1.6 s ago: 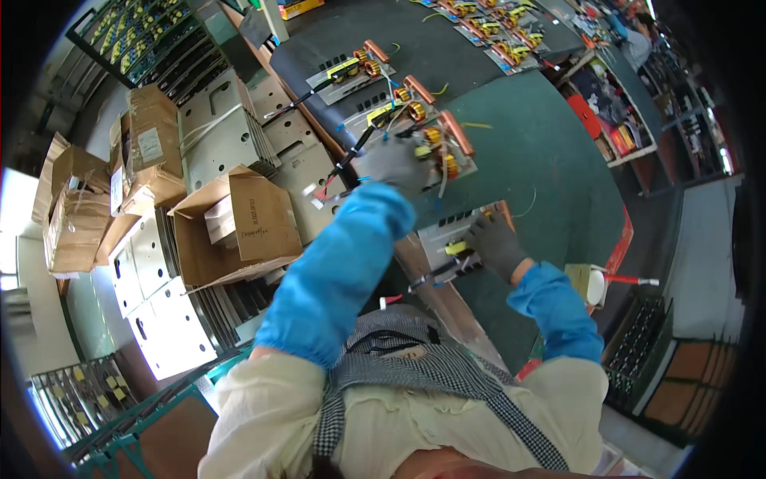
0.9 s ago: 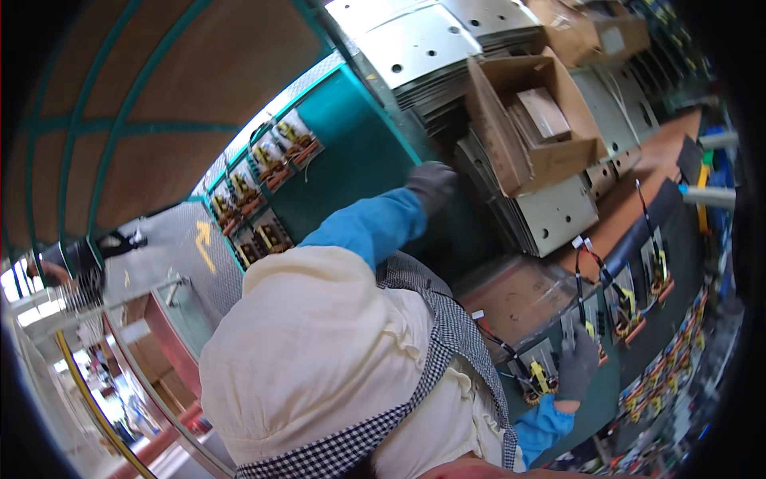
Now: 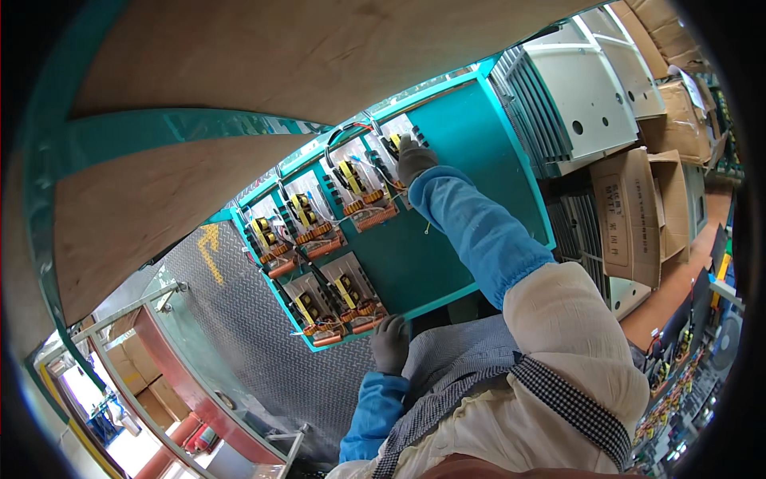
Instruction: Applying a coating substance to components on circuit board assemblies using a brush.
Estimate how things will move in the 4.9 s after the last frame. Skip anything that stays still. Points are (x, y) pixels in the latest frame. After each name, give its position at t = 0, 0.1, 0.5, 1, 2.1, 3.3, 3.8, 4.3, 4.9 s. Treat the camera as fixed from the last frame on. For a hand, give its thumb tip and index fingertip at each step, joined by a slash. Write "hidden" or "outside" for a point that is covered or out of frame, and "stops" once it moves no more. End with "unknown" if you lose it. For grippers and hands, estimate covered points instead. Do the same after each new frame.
circuit board with yellow transformer and copper coils: (399, 148) (389, 157) (473, 200) (610, 335) (572, 452) (577, 464) stops
circuit board with yellow transformer and copper coils: (358, 186) (358, 186) (350, 196) (367, 207) (698, 333) (627, 422) stops
small box holding a white cup: outside outside outside outside outside outside outside (557, 475) (559, 471)
left hand: (400, 330)/(397, 318) (390, 319)/(387, 309) (342, 194)/(343, 190) (359, 210)/(372, 190) (698, 335)/(707, 332) (635, 415)/(636, 423) (653, 383)/(657, 384) (631, 406)/(637, 405) (624, 428)/(632, 429)
right hand: (398, 156)/(408, 139) (393, 161)/(397, 151) (483, 214)/(484, 185) (592, 351)/(623, 330) (577, 463)/(569, 466) outside outside (562, 465)/(551, 471) outside

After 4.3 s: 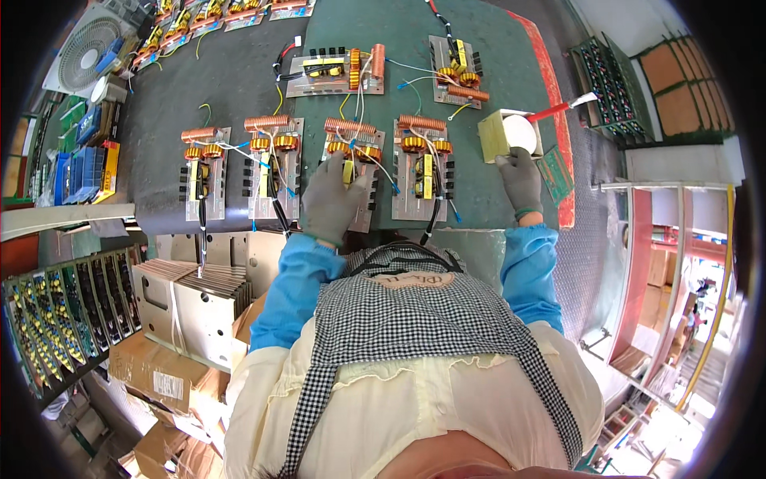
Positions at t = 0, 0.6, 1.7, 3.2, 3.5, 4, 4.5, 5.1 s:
circuit board with yellow transformer and copper coils: (421, 171) (421, 171) (406, 150) (408, 151) (432, 180) (432, 190) (434, 184) (440, 185)
red-handled brush: (558, 109) (558, 109) (605, 161) (540, 171) (553, 180) (558, 179) (571, 178) (576, 198)
left hand: (363, 178)/(343, 154) (402, 173)/(381, 142) (426, 159)/(406, 148) (413, 175)/(399, 164) (441, 194)/(424, 191) (431, 207)/(423, 186) (453, 193)/(432, 171) (457, 190)/(448, 168)
right hand: (498, 158)/(511, 151) (544, 159)/(555, 142) (600, 154)/(599, 133) (530, 161)/(535, 152) (542, 171)/(546, 161) (544, 172)/(548, 156) (565, 169)/(564, 154) (568, 181)/(559, 179)

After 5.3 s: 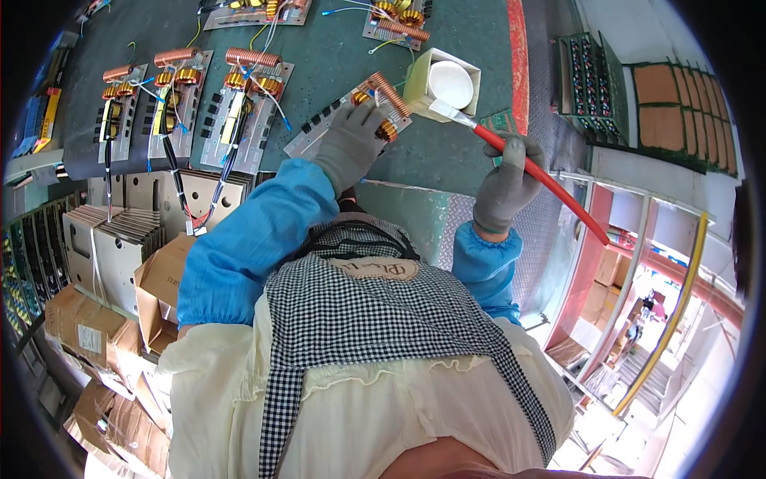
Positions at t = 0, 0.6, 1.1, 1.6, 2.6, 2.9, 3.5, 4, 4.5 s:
red-handled brush: (523, 163) (440, 118) (447, 123) (427, 135) (430, 152) (433, 159) (415, 172) (447, 181) (497, 109)
left hand: (375, 143)/(383, 136) (352, 173)/(362, 137) (341, 164)/(350, 136) (340, 163)/(351, 136) (341, 163)/(352, 134) (340, 162)/(352, 135) (343, 161)/(353, 134) (348, 164)/(354, 132) (336, 152)/(332, 129)
right hand: (516, 141)/(509, 141) (397, 125)/(407, 134) (400, 127)/(411, 139) (385, 143)/(398, 148) (372, 152)/(385, 156) (374, 158)/(386, 160) (367, 169)/(377, 168) (396, 179)/(406, 179) (467, 93)/(470, 85)

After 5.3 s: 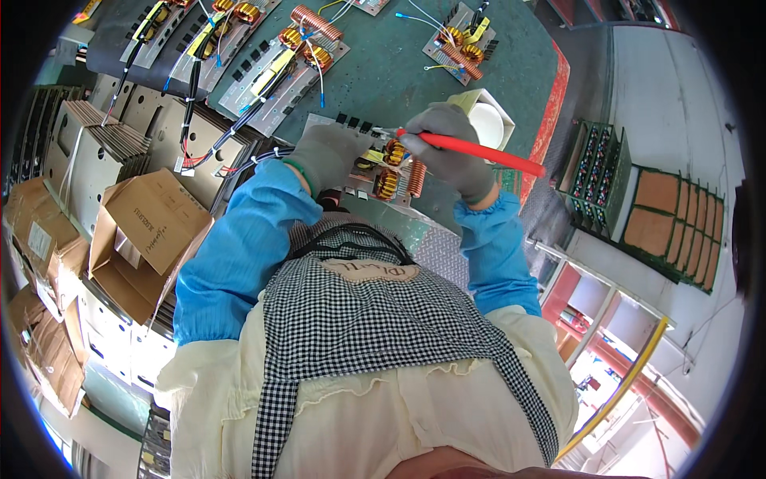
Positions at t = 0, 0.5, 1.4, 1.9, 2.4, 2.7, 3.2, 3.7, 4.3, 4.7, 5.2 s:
circuit board with yellow transformer and copper coils: (365, 159) (367, 157) (368, 158) (368, 160) (367, 160) (367, 159) (366, 161) (366, 162) (178, 21) (118, 4) (127, 10)
red-handled brush: (464, 147) (446, 133) (443, 113) (438, 105) (410, 107) (416, 104) (387, 113) (463, 96) (592, 126) (538, 49) outside
left hand: (347, 168)/(363, 148) (347, 162)/(360, 148) (347, 162)/(358, 148) (348, 165)/(362, 150) (345, 167)/(361, 150) (350, 175)/(361, 153) (350, 163)/(363, 152) (364, 175)/(379, 147) (140, 48)/(144, 20) (109, 14)/(105, 5) (121, 20)/(116, 13)
right hand: (406, 140)/(414, 134) (395, 133)/(401, 126) (387, 118)/(395, 111) (378, 114)/(389, 109) (365, 122)/(373, 113) (362, 118)/(375, 107) (348, 124)/(357, 115) (393, 94)/(399, 89) (600, 119)/(586, 100) (538, 31)/(527, 32) outside

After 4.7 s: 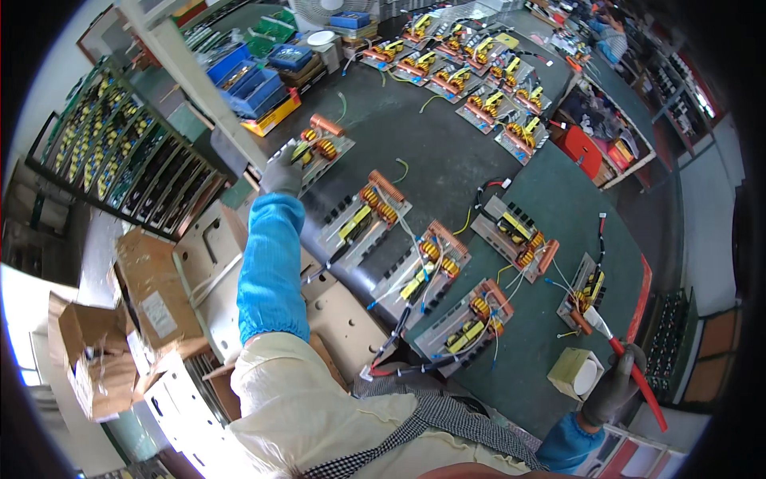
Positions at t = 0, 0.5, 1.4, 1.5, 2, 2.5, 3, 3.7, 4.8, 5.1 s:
circuit board with yellow transformer and copper coils: (306, 154) (307, 159) (328, 175) stops
circuit board with yellow transformer and copper coils: (467, 328) (467, 328) (466, 324) (464, 320) (484, 360) (497, 360) stops
red-handled brush: (627, 363) (609, 324) (617, 429) (614, 435) (604, 415) (585, 427) (599, 433) (557, 374) (544, 404) (532, 409)
left hand: (298, 163)/(292, 145) (302, 170)/(295, 154) (482, 329)/(462, 310) (471, 327)/(457, 309) (480, 370)/(485, 351) (511, 373)/(504, 360) (494, 357)/(494, 351) (491, 378)/(507, 358) (485, 378)/(505, 359) (484, 379)/(504, 359)
right hand: (631, 354)/(626, 346) (606, 315)/(603, 311) (621, 419)/(621, 410) (619, 429)/(619, 420) (594, 398)/(601, 392) (582, 404)/(593, 397) (603, 421)/(604, 415) (522, 378)/(524, 376) (513, 393)/(517, 395) (507, 396)/(512, 396)

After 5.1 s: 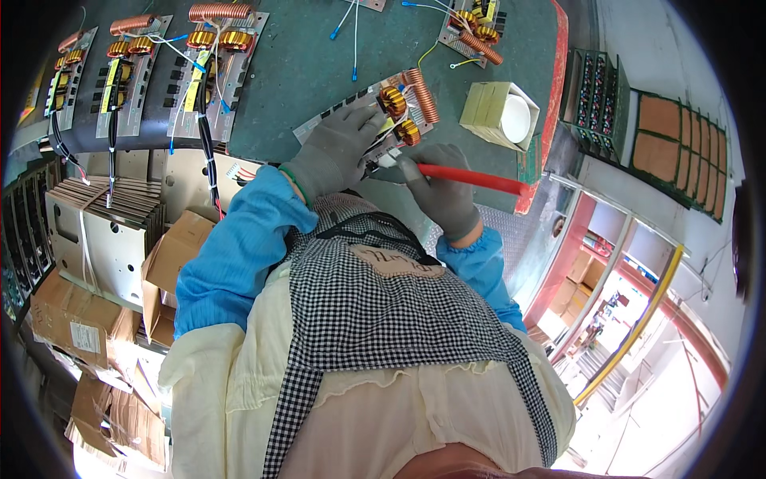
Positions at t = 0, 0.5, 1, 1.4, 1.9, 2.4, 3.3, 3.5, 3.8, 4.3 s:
circuit board with yellow transformer and copper coils: (369, 125) (367, 122) (369, 122) (366, 119) (369, 121) (368, 122) (368, 120) (368, 121) (367, 132) (386, 137)
red-handled brush: (455, 175) (460, 198) (455, 203) (439, 193) (450, 219) (422, 231) (560, 207) (557, 164) (547, 165) (527, 169)
left hand: (368, 152)/(383, 115) (367, 149)/(382, 117) (368, 151)/(384, 120) (365, 151)/(382, 119) (365, 156)/(382, 126) (364, 155)/(382, 127) (356, 147)/(364, 107) (352, 145)/(360, 110) (351, 142)/(365, 120) (364, 143)/(380, 119)
right hand: (407, 164)/(415, 162) (401, 168)/(409, 168) (393, 180)/(403, 177) (387, 175)/(396, 172) (389, 189)/(397, 185) (381, 200)/(392, 196) (533, 167)/(542, 162) (535, 140)/(541, 129) (532, 137)/(537, 126) (477, 149)/(489, 138)

